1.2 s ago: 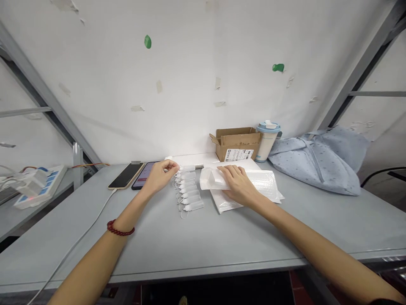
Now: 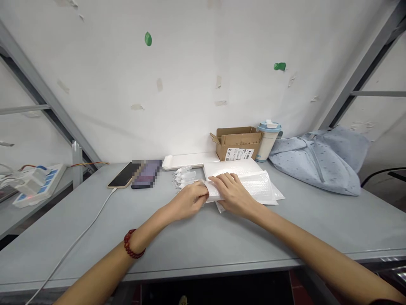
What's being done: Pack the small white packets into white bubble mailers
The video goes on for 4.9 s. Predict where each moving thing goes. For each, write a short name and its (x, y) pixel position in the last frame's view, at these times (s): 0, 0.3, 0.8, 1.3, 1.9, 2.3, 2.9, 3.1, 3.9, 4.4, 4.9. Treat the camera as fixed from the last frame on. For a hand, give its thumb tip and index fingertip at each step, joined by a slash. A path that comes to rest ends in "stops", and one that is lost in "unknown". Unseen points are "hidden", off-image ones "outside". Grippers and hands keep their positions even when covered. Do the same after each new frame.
white bubble mailer: (242, 186) (238, 183) (234, 179) (240, 179) (254, 176) (248, 184) (252, 183) stops
left hand: (206, 195)/(203, 207) (197, 177)/(197, 172) (199, 179)/(196, 192) (202, 183)/(208, 177) (215, 185)/(212, 189) (216, 190)/(212, 183) (204, 184)/(206, 182) (169, 166)/(174, 165) (163, 176)/(172, 167) (159, 167)/(167, 152) (168, 164)/(182, 155)
right hand: (222, 194)/(210, 180) (220, 188)/(213, 175) (227, 181)/(213, 173) (225, 183)/(215, 185) (222, 177)/(219, 168) (218, 182)/(220, 178) (219, 184)/(222, 181) (219, 184)/(222, 180) (219, 184)/(222, 181) (219, 183)/(219, 176) (224, 177)/(219, 160)

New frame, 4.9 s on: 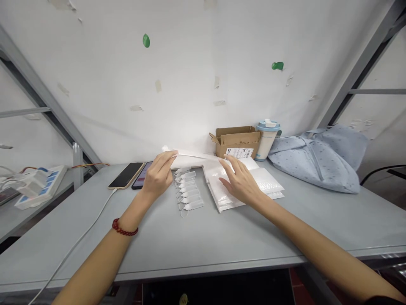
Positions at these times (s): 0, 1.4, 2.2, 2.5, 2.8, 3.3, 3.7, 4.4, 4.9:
white bubble mailer: (194, 157) (236, 184) (238, 176) (239, 177) (240, 176) (240, 176) (239, 179) (241, 175) (242, 174)
small white packet: (184, 170) (184, 170) (184, 170) (184, 170) (185, 167) (194, 173) hidden hidden hidden
left hand: (168, 165)/(181, 156) (209, 189)/(205, 193) (174, 170)/(174, 172) (177, 173)/(175, 176) (174, 167)/(171, 171) (186, 174)/(183, 178) (204, 185)/(197, 199) (177, 179)/(177, 180) (177, 172)/(176, 175)
right hand: (223, 176)/(218, 160) (217, 202)/(208, 173) (225, 182)/(218, 167) (225, 182)/(219, 167) (225, 182)/(219, 167) (225, 181)/(219, 167) (220, 186)/(213, 173) (228, 179)/(221, 165) (227, 180)/(221, 166)

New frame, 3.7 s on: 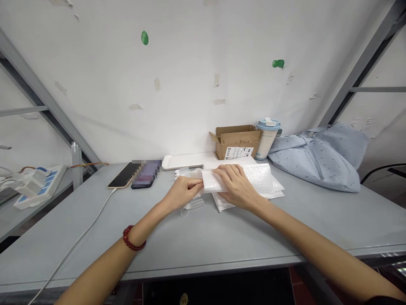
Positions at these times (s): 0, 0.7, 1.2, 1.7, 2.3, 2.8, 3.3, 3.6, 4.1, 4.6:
white bubble mailer: (240, 178) (241, 174) (242, 174) (242, 174) (242, 174) (242, 174) (241, 174) (241, 174) (234, 178) (232, 182)
small white packet: (187, 174) (187, 174) (185, 173) (184, 173) (196, 174) (195, 171) (205, 178) hidden hidden hidden
left hand: (204, 184)/(197, 198) (177, 179)/(177, 180) (176, 171)/(176, 174) (177, 171)/(174, 176) (187, 171)/(184, 175) (187, 167)/(184, 171) (201, 177)/(201, 179) (200, 179)/(202, 175) (203, 180)/(202, 185) (205, 181)/(204, 185)
right hand: (220, 186)/(214, 173) (228, 178)/(222, 165) (227, 179)/(221, 165) (227, 179)/(221, 166) (227, 180)/(220, 167) (227, 180)/(220, 167) (225, 180)/(219, 168) (225, 181)/(219, 168) (223, 184)/(216, 169) (217, 187)/(212, 173)

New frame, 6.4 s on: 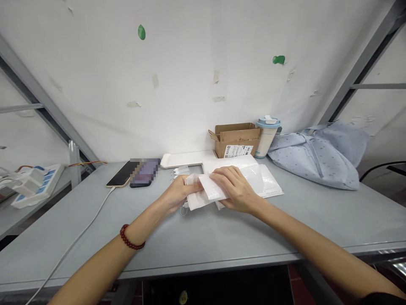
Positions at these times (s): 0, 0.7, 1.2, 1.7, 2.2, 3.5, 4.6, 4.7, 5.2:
white bubble mailer: (228, 183) (220, 175) (222, 177) (232, 174) (243, 166) (235, 161) (237, 158) stops
white bubble mailer: (188, 158) (188, 158) (188, 158) (188, 158) (188, 158) (190, 158) (186, 157) (192, 156) (216, 164)
left hand: (207, 186)/(203, 186) (200, 180)/(198, 185) (202, 182)/(204, 187) (199, 174)/(203, 180) (207, 176)/(206, 182) (190, 163)/(189, 162) (181, 162)/(182, 160) (188, 167)/(191, 162) (189, 167)/(190, 161)
right hand: (217, 191)/(209, 178) (219, 181)/(209, 172) (218, 183)/(211, 173) (223, 179)/(213, 178) (221, 175)/(217, 165) (227, 171)/(227, 167) (217, 176)/(214, 159) (217, 179)/(210, 162) (228, 174)/(214, 163)

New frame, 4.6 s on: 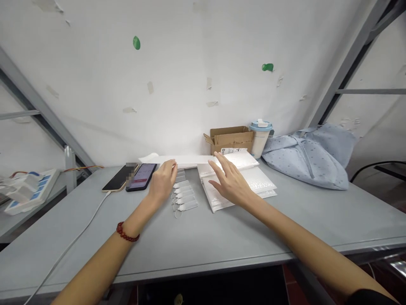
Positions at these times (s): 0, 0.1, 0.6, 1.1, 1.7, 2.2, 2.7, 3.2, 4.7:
white bubble mailer: (181, 160) (186, 160) (210, 166) (224, 177) (227, 183) (230, 181) stops
small white packet: (180, 174) (180, 174) (180, 174) (180, 174) (180, 174) (180, 174) (175, 170) (190, 177) hidden
small white packet: hidden hidden hidden hidden hidden (178, 176) (178, 176) hidden (179, 167)
left hand: (176, 166)/(178, 163) (182, 171)/(186, 166) (184, 171)/(185, 164) (197, 181)/(198, 181) (195, 180)/(189, 189) (167, 175)/(168, 175) (167, 171)/(167, 173) (183, 176)/(183, 180) (170, 169)/(169, 172)
right hand: (211, 179)/(208, 162) (211, 181)/(203, 165) (222, 176)/(208, 166) (214, 188)/(202, 170) (213, 193)/(205, 169) (214, 187)/(209, 166) stops

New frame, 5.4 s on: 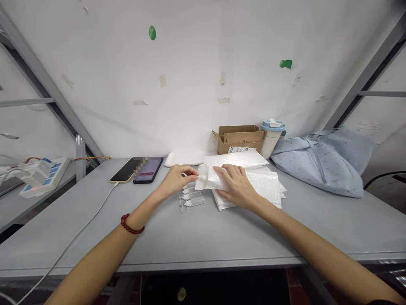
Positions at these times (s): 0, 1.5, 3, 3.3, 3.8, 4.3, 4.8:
white bubble mailer: (240, 181) (240, 176) (246, 175) stops
white bubble mailer: (188, 158) (188, 158) (188, 158) (188, 158) (188, 158) (191, 156) (159, 140)
left hand: (199, 176)/(199, 179) (202, 171)/(205, 176) (211, 182)/(215, 180) (176, 164)/(180, 163) (166, 167)/(170, 163) (169, 166)/(174, 161) (142, 148)/(132, 146)
right hand: (220, 187)/(214, 169) (226, 180)/(213, 175) (221, 176)/(226, 179) (221, 179)/(225, 180) (222, 176)/(223, 176) stops

